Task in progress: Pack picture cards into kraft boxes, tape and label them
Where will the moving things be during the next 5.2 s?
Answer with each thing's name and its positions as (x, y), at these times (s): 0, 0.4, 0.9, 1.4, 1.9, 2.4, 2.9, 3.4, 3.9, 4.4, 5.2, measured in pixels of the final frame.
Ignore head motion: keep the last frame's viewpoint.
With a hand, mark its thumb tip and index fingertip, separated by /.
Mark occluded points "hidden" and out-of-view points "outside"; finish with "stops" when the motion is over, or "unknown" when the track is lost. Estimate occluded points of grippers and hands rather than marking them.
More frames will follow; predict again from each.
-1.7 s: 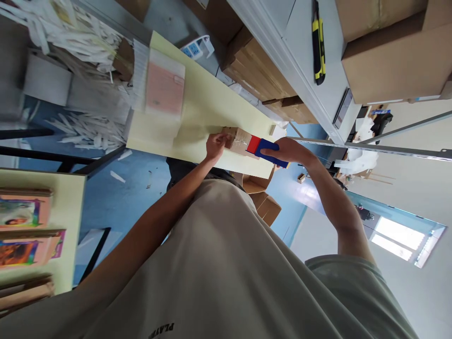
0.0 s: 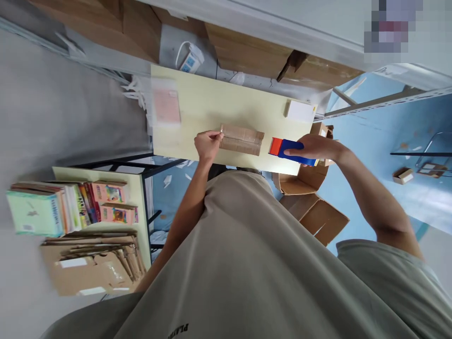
blue and orange tape dispenser: (289, 150) (284, 149) (274, 146) (279, 150) (348, 4) outside outside stops
small kraft box: (242, 139) (249, 142) (254, 140) (252, 139) (252, 139) (252, 139) (243, 136) (240, 126) (228, 127) (222, 117) (220, 122)
left hand: (220, 133)/(221, 135) (219, 136)/(219, 137) (221, 135)/(222, 136) (219, 131)/(213, 126) (345, 37)/(349, 1) (289, 53)/(288, 27) (226, 138)/(224, 145) (219, 128)/(220, 130) (209, 143)/(213, 139) (203, 113)/(203, 107) (203, 115)/(203, 120)
right hand: (278, 156)/(297, 159) (275, 156)/(289, 157) (270, 150)/(277, 147) (279, 152)/(286, 154) (326, 17)/(331, 33) outside (254, 141)/(259, 145) (258, 134)/(256, 134) (251, 146)/(246, 145) (250, 123)/(252, 122) (251, 128)/(251, 135)

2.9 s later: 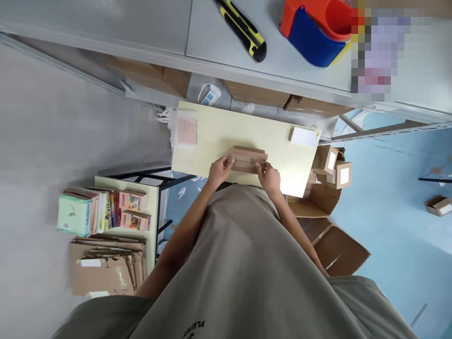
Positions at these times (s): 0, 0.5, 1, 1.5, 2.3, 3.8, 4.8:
small kraft box: (246, 160) (243, 152) (235, 151) (229, 143) (228, 147) stops
wrapped pink picture card pack: (186, 129) (186, 129) (186, 129) (186, 129) (186, 129) (190, 134) (228, 137)
left hand: (233, 160)/(230, 166) (227, 152)/(228, 153) (219, 163)/(223, 159) (214, 139)/(216, 134) (215, 139)/(216, 144) (170, 121)/(184, 129) (218, 132)/(226, 131)
right hand: (258, 164)/(263, 167) (261, 158)/(260, 157) (256, 167)/(252, 166) (254, 148)/(257, 147) (256, 152)/(256, 157) (179, 134)/(192, 133) (233, 132)/(231, 127)

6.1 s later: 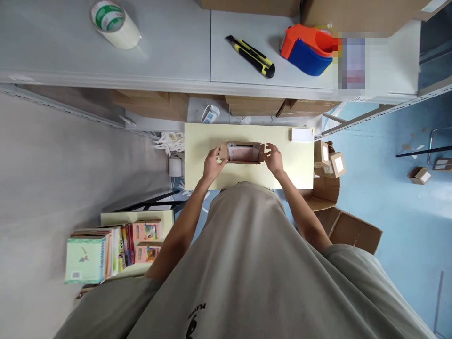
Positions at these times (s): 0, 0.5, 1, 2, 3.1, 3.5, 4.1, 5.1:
blue and orange tape dispenser: (308, 50) (308, 50) (308, 50) (308, 50) (279, 128) (253, 149) (231, 172) (241, 168)
small kraft box: (244, 153) (243, 153) (244, 154) (254, 159) (269, 159) (269, 159) (229, 160) (243, 157)
left hand: (225, 160)/(220, 146) (237, 158)/(229, 145) (230, 155)/(232, 152) (240, 158)/(239, 159) (268, 147)/(265, 142) (247, 169)/(248, 166) (214, 156)/(222, 160) (226, 157)/(227, 162)
right hand: (263, 152)/(264, 143) (254, 146)/(255, 144) (257, 154)/(256, 153) (268, 157)/(267, 160) (275, 139)/(274, 128) (248, 162)/(248, 149) (228, 185)/(240, 172) (235, 174)/(259, 176)

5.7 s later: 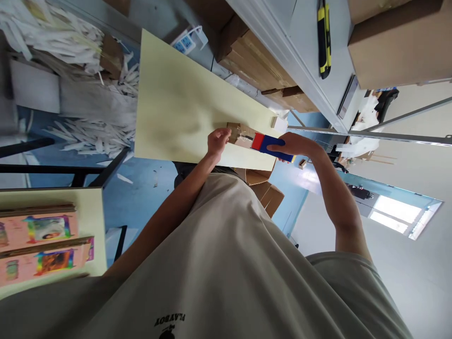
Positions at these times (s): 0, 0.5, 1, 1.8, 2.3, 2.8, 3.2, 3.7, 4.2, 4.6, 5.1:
blue and orange tape dispenser: (271, 146) (270, 141) (268, 141) (270, 143) (259, 145) (272, 152) (275, 155) (265, 151) (281, 144) (341, 108) (332, 70)
left hand: (234, 127)/(228, 132) (235, 129)/(230, 133) (236, 132)/(229, 124) (240, 143)/(241, 130) (240, 133)/(233, 134) (235, 132)/(232, 136) (234, 132)/(231, 137) (235, 131)/(231, 136) (267, 133)/(265, 123) (341, 124)/(351, 112) (314, 109)/(326, 94)
right hand: (262, 149)/(281, 156) (260, 145)/(275, 150) (259, 146)/(272, 145) (262, 148)/(273, 145) (256, 148)/(263, 142) (271, 155)/(274, 156) (273, 157)/(277, 158) (265, 152)/(263, 151) (283, 149)/(282, 151) (331, 118)/(330, 111) (331, 76)/(337, 64)

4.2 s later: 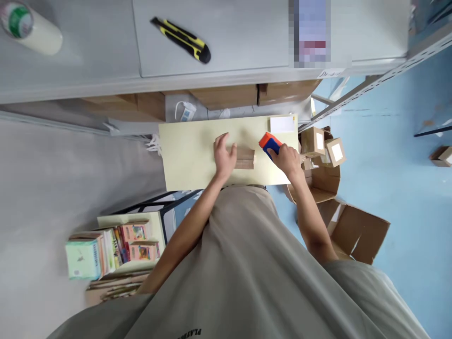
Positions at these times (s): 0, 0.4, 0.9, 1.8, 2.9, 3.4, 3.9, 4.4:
blue and orange tape dispenser: (271, 146) (255, 56) (239, 27) (246, 43) stops
small kraft box: (243, 158) (243, 158) (243, 158) (239, 160) (230, 150) (230, 151) (225, 149) (225, 149)
left hand: (234, 143)/(230, 134) (239, 84)/(254, 48) (222, 92)/(223, 65) (224, 159)/(220, 166) (211, 162)/(212, 153) (220, 159)/(224, 150) (258, 144)/(258, 137) (268, 135)/(270, 132)
right hand: (270, 151)/(279, 153) (253, 82)/(266, 71) (231, 37)/(242, 13) (252, 161)/(253, 158) (246, 165)/(253, 157) (260, 169)/(258, 154) (287, 135)/(288, 131) (289, 127)/(287, 126)

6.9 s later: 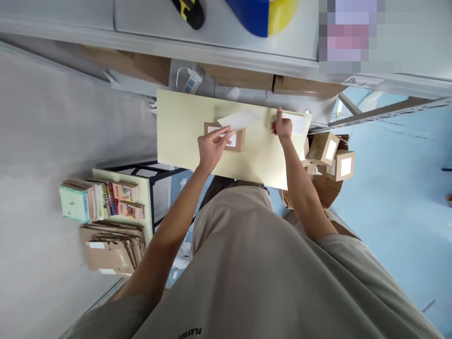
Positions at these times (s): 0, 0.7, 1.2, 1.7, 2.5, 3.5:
white shipping label: (239, 121) (238, 137) (235, 138) (234, 138) (222, 152) (167, 147)
left hand: (234, 130)/(232, 129) (228, 158)/(228, 160) (228, 158)/(227, 162) (230, 159)/(225, 163) (231, 166)/(226, 166) (136, 139)/(133, 141)
right hand: (271, 107)/(270, 125) (245, 141)/(252, 150) (242, 141)/(250, 151) (242, 141)/(249, 151) (223, 166)/(231, 166) (164, 146)/(185, 155)

